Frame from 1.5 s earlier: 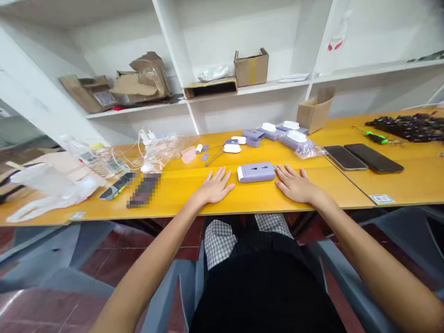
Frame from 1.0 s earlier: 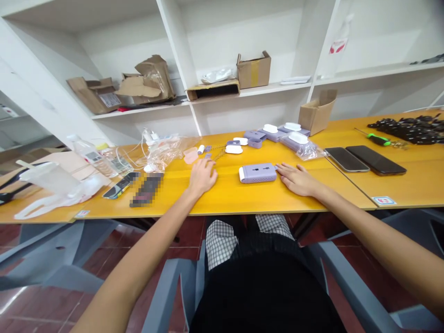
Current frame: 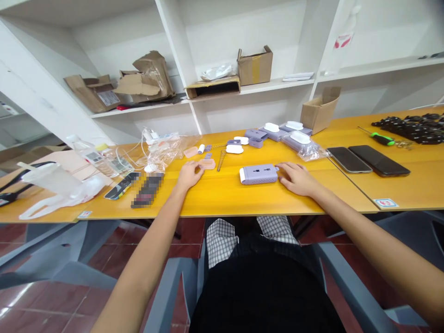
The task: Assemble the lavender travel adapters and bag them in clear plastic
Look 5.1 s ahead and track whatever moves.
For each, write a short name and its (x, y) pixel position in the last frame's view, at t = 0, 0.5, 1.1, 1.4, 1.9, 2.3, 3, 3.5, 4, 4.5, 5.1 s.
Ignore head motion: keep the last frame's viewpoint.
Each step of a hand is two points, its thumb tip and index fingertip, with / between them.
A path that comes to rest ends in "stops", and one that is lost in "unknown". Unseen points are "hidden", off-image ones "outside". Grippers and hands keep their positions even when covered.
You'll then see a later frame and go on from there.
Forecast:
lavender adapter body: (259, 174) (259, 174) (252, 179) (252, 180) (251, 179) (249, 176) stops
translucent pink cap: (207, 164) (215, 175) (231, 180) (231, 180) (232, 180) (231, 176) stops
left hand: (203, 169)/(203, 167) (213, 181)/(218, 168) (238, 192)/(236, 175) (234, 191)/(235, 174) (236, 191)/(236, 172) (227, 185)/(230, 172) (232, 187)/(233, 169) (231, 186)/(231, 174) (233, 187)/(233, 180) stops
right hand: (280, 178)/(275, 167) (280, 179)/(273, 162) (260, 186)/(254, 173) (262, 186)/(254, 174) (260, 186)/(253, 170) (260, 184)/(257, 165) stops

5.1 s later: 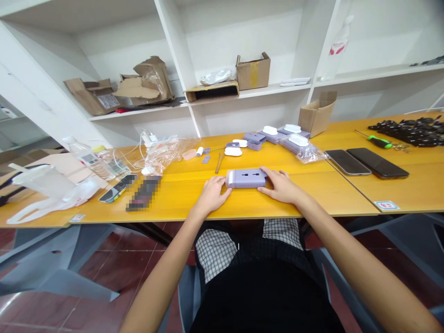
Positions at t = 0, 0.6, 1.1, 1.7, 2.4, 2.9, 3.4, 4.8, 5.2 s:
white oval cover: (233, 152) (233, 152) (233, 152) (233, 152) (233, 152) (233, 152) (233, 152) (259, 160) (252, 161)
left hand: (231, 188)/(232, 182) (201, 169)/(197, 160) (241, 191)/(240, 173) (233, 187)/(230, 169) (224, 187)/(222, 177) (224, 188)/(222, 174) (225, 188)/(230, 172) stops
right hand: (259, 187)/(258, 168) (258, 188)/(257, 169) (256, 189)/(259, 168) (264, 187)/(263, 162) (265, 183)/(265, 172) (264, 183)/(262, 174) (264, 165)/(258, 156) (259, 166)/(266, 162) (255, 167)/(260, 161)

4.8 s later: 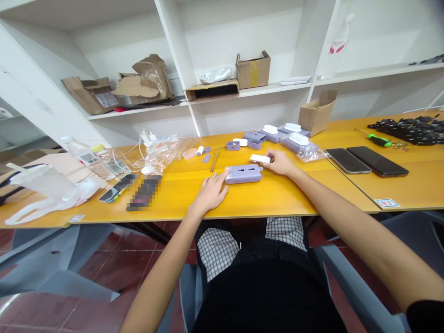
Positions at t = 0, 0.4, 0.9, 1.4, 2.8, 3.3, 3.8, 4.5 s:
white oval cover: (260, 158) (253, 160) (248, 165) (247, 167) (245, 168) (243, 168) stops
right hand: (260, 164)/(266, 160) (256, 165)/(260, 160) (253, 167)/(255, 165) (253, 169)/(254, 166) (252, 171)/(254, 168) (249, 171)/(249, 167) (259, 176)/(253, 166) (256, 175)/(254, 170)

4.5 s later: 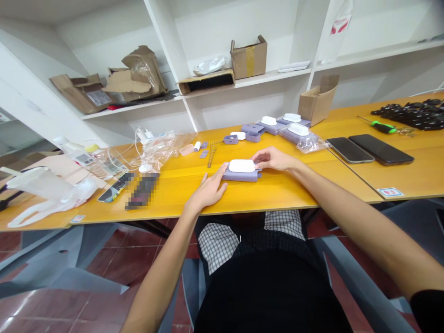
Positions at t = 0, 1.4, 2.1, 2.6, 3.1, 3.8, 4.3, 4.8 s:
long metal spring: (212, 157) (212, 157) (212, 157) (212, 157) (212, 157) (221, 174) (231, 185) (239, 185)
left hand: (226, 184)/(229, 163) (227, 183)/(227, 171) (227, 183)/(228, 170) (228, 183)/(228, 171) (225, 180)/(221, 172) (212, 188)/(208, 193) (237, 204)/(241, 210) (217, 167)/(215, 168)
right hand: (254, 169)/(252, 164) (266, 175)/(267, 162) unknown

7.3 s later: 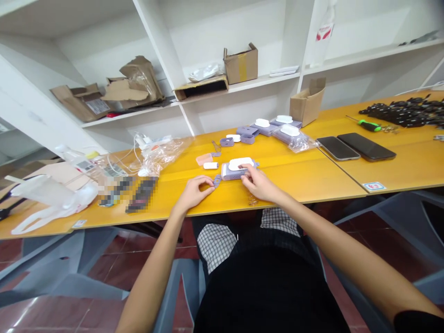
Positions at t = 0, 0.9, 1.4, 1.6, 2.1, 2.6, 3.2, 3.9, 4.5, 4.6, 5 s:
long metal spring: (253, 197) (253, 194) (253, 164) (254, 165) (253, 166) (254, 167) (251, 171) (248, 177) (256, 175) (258, 177) (263, 177)
small lavender plastic clip: (216, 181) (217, 183) (243, 187) (242, 188) (238, 186) stops
left hand: (214, 186)/(215, 187) (217, 189)/(219, 185) (236, 192)/(240, 193) (238, 190)/(241, 189) (237, 189)/(239, 183) (237, 190)/(237, 185) (238, 191)/(238, 185) (239, 191)/(238, 185) (235, 188)/(229, 180) stops
right hand: (242, 176)/(238, 169) (241, 173)/(238, 165) (243, 168)/(244, 172) (242, 170)/(243, 173) (241, 179)/(242, 176) (242, 183)/(242, 178) (246, 185)/(239, 180) (242, 184)/(240, 180) (239, 185)/(244, 182) (239, 186)/(246, 183) (240, 183)/(252, 180)

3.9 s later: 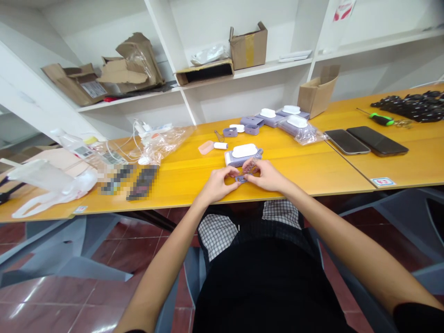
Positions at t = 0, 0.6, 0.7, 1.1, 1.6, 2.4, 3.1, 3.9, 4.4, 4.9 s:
long metal spring: (251, 168) (260, 167) (262, 169) (267, 169) (266, 172) (262, 172) (267, 173) (268, 176) (268, 178) (266, 179)
left hand: (241, 183)/(241, 177) (238, 179)/(232, 172) (238, 179)/(231, 171) (240, 180)/(233, 172) (240, 180)/(234, 171) (242, 182)/(236, 172) (241, 182)/(233, 174) stops
right hand: (245, 176)/(243, 172) (242, 176)/(247, 174) (241, 178)/(249, 174) (243, 175)/(255, 172) (243, 180)/(255, 175) stops

